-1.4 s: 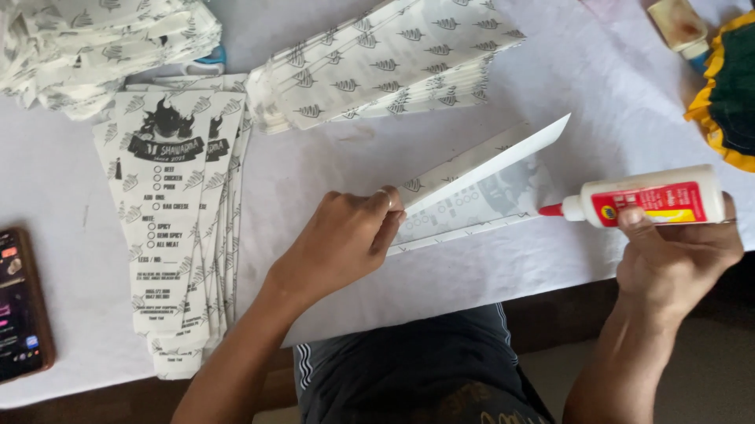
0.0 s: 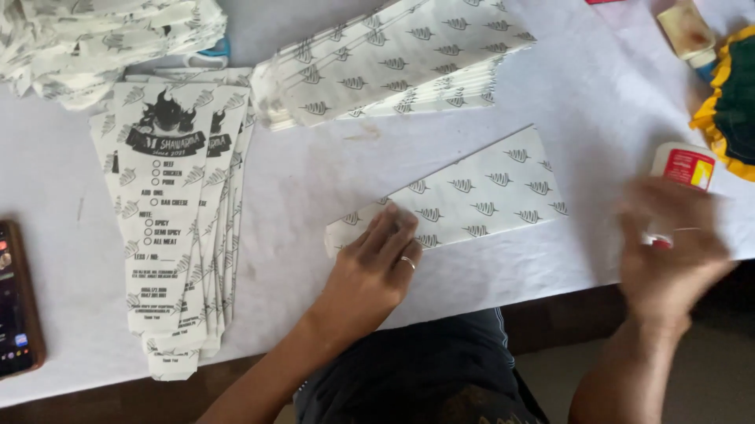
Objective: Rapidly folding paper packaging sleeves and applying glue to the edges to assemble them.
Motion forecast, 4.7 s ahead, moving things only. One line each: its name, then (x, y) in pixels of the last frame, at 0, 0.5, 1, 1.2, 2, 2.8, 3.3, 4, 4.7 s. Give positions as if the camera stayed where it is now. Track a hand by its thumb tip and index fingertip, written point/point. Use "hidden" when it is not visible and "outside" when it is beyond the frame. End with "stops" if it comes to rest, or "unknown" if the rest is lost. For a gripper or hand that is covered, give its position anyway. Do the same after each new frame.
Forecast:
white glue bottle with red nozzle: (681, 183) (681, 186) (681, 186) (681, 186) (681, 186) (681, 186) (681, 186) (711, 199) (702, 205)
printed tapered paper sleeve: (460, 198) (460, 196) (464, 194) (465, 193) (460, 196) (113, 157) (184, 213) stops
printed tapered paper sleeve: (403, 57) (403, 57) (403, 57) (403, 57) (403, 57) (419, 80) (445, 179) (453, 179) (456, 180)
left hand: (402, 244)/(408, 248) (407, 245)/(411, 247) (428, 265)/(434, 239) (422, 275)/(426, 244) (411, 234)/(394, 184) (116, 252)/(121, 216) (397, 228)/(385, 200) (414, 201)/(429, 180) (405, 196)/(428, 190)
right hand: (621, 203)/(634, 195) (522, 226)/(521, 221) (455, 271)/(460, 227) (447, 290)/(465, 215) (518, 172)/(524, 122) (496, 99)/(448, 84) (614, 188)/(637, 162) (707, 198)/(695, 206) (688, 205)/(699, 184)

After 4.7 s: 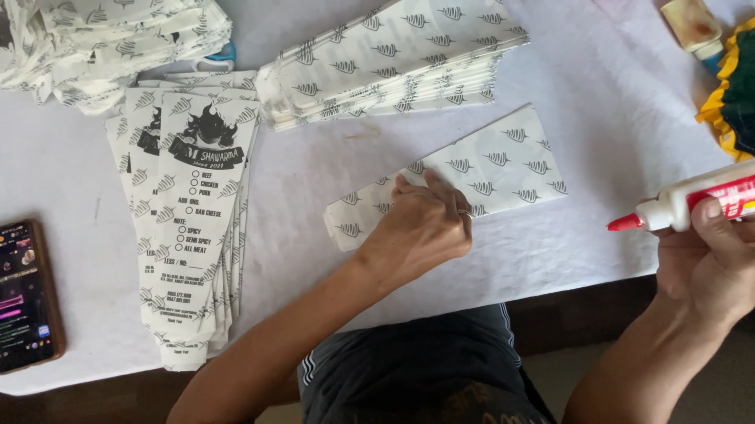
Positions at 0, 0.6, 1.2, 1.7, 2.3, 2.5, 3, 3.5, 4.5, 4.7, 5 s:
white glue bottle with red nozzle: (708, 200) (699, 199) (693, 198) (691, 199) (569, 197) (575, 196) (670, 189) (523, 204) (669, 186) (675, 184) (676, 196)
left hand: (410, 195)/(433, 188) (415, 200)/(432, 196) (416, 212)/(435, 202) (411, 205)/(437, 193) (425, 185)/(412, 199) (422, 183)/(414, 197) (423, 186)/(414, 200) (423, 177)/(408, 200) (417, 226)/(428, 230) (419, 215)/(425, 229) (425, 216)/(400, 184)
right hand: (700, 202)/(711, 179) (684, 206)/(700, 186) (673, 207)/(672, 198) (668, 207)/(674, 197) (544, 212)/(564, 202) (552, 206)/(571, 205) (651, 190)/(686, 172) (509, 218)/(527, 194) (686, 178)/(686, 197) (644, 190)/(692, 191) (428, 295)/(457, 207)

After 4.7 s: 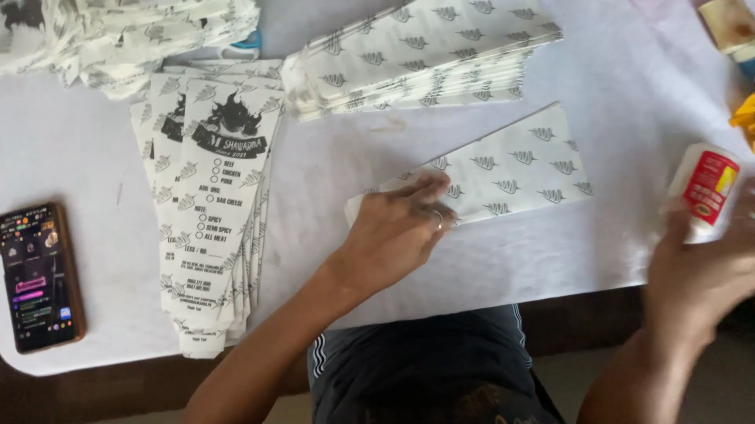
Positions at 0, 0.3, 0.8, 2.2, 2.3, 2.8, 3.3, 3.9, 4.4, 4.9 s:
white glue bottle with red nozzle: (703, 191) (706, 202) (706, 202) (685, 201) (684, 200) (733, 197) (729, 200) (565, 205) (712, 200) (614, 197)
printed tapered paper sleeve: (480, 175) (485, 177) (483, 183) (197, 216) stops
printed tapered paper sleeve: (422, 45) (422, 45) (422, 45) (481, 181) stops
left hand: (438, 213)/(443, 227) (442, 214)/(419, 181) (435, 205)/(419, 186) (407, 222)/(419, 203) (403, 222)/(417, 206) (401, 221)/(427, 209) (432, 220)/(426, 215) (423, 190)/(420, 187) (422, 191)/(419, 180) (419, 185)/(414, 187)
right hand: (667, 196)/(718, 198) (445, 293)/(479, 206) (544, 251)/(606, 186) (681, 195)/(699, 190) (685, 195)/(698, 197) (742, 203)/(738, 170) (736, 211)/(741, 168) (543, 219)/(580, 213) (710, 199)/(741, 196) (603, 209)/(627, 198)

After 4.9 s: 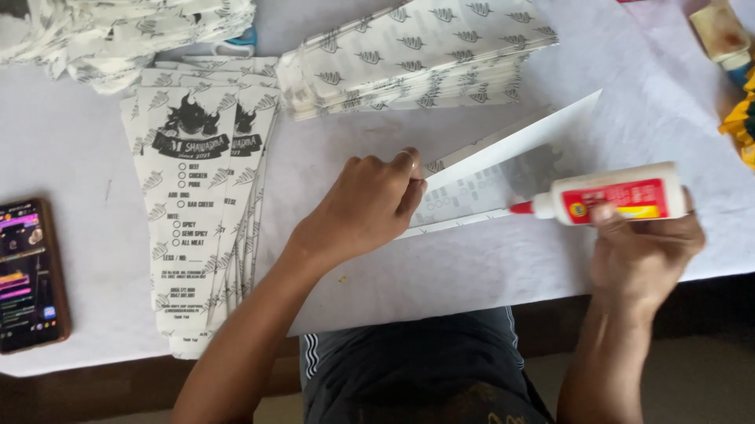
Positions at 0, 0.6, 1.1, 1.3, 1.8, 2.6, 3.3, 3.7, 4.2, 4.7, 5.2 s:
white glue bottle with red nozzle: (610, 197) (435, 218) (705, 200) (703, 187) (702, 202) (702, 202) (702, 202) (702, 202) (699, 197) (734, 198) (706, 216)
printed tapered paper sleeve: (478, 177) (481, 162) (472, 176) (478, 178) (476, 180) (464, 172) (169, 146) (203, 194) (201, 208) stops
printed tapered paper sleeve: (420, 44) (420, 44) (420, 44) (420, 44) (420, 44) (423, 34) (436, 39) (469, 128) (475, 183) stops
left hand: (416, 182)/(411, 185) (414, 171)/(411, 172) (417, 243)/(438, 225) (428, 242)/(438, 223) (421, 215)/(400, 178) (435, 224)/(392, 183) (122, 228)/(128, 219) (241, 230)/(199, 225) (427, 228)/(424, 191) (415, 201)/(423, 192) (413, 199)/(430, 195)
right hand: (598, 208)/(621, 197) (425, 238)/(454, 214) (718, 193)/(714, 201) (647, 197)/(674, 176) (543, 245)/(590, 179) (470, 66)/(445, 33) (511, 59)/(474, 53) (507, 158)/(492, 154) (667, 199)/(727, 183) (710, 200)/(724, 184) (694, 217)/(723, 203)

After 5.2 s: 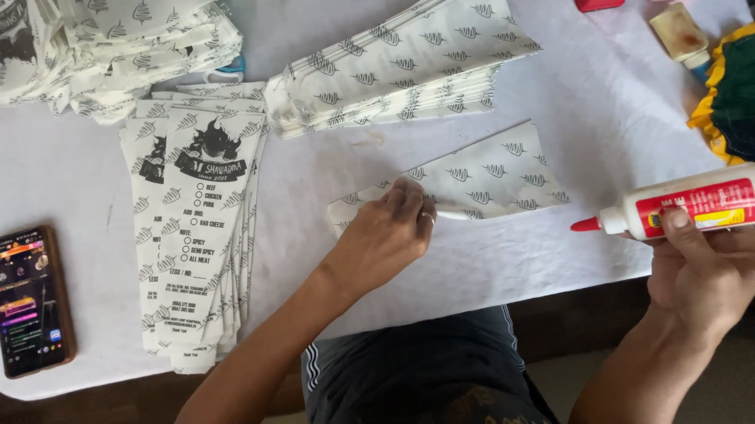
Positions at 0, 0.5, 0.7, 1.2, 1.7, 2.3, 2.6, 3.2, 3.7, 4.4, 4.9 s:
white glue bottle with red nozzle: (682, 207) (684, 216) (682, 217) (678, 219) (675, 219) (672, 220) (625, 215) (628, 206) (637, 203) (427, 220) (596, 193)
left hand: (402, 207)/(419, 203) (432, 231)/(426, 212) (427, 235)/(428, 214) (399, 214)/(418, 211) (412, 211)/(428, 207) (402, 209)/(431, 203) (416, 198)/(415, 205) (419, 188)/(409, 194) (419, 183)/(403, 197) (420, 166)/(412, 177) (428, 224)/(434, 208)
right hand: (671, 209)/(698, 194) (672, 216)/(701, 204) (672, 218)/(703, 199) (668, 221)/(696, 205) (666, 223)/(690, 205) (663, 224)/(686, 204) (610, 223)/(637, 216) (611, 217)/(646, 210) (628, 205)/(663, 213) (429, 234)/(454, 216) (603, 196)/(621, 234)

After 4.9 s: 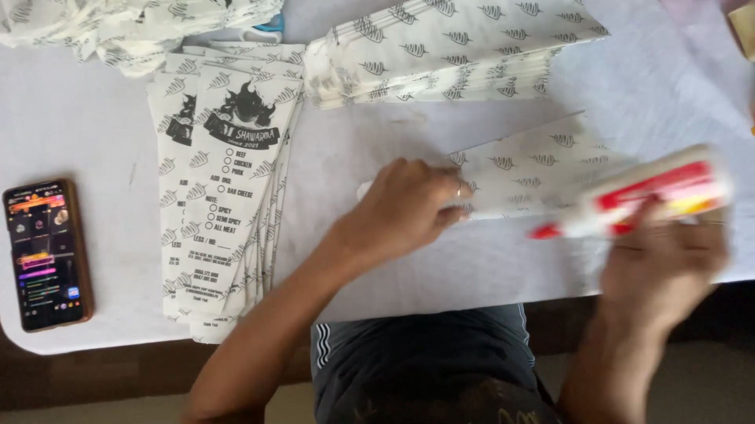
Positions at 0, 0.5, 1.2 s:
white glue bottle with red nozzle: (643, 197) (666, 203) (707, 214)
left hand: (461, 213)/(469, 197) (450, 215)/(455, 221) (387, 247)/(396, 244)

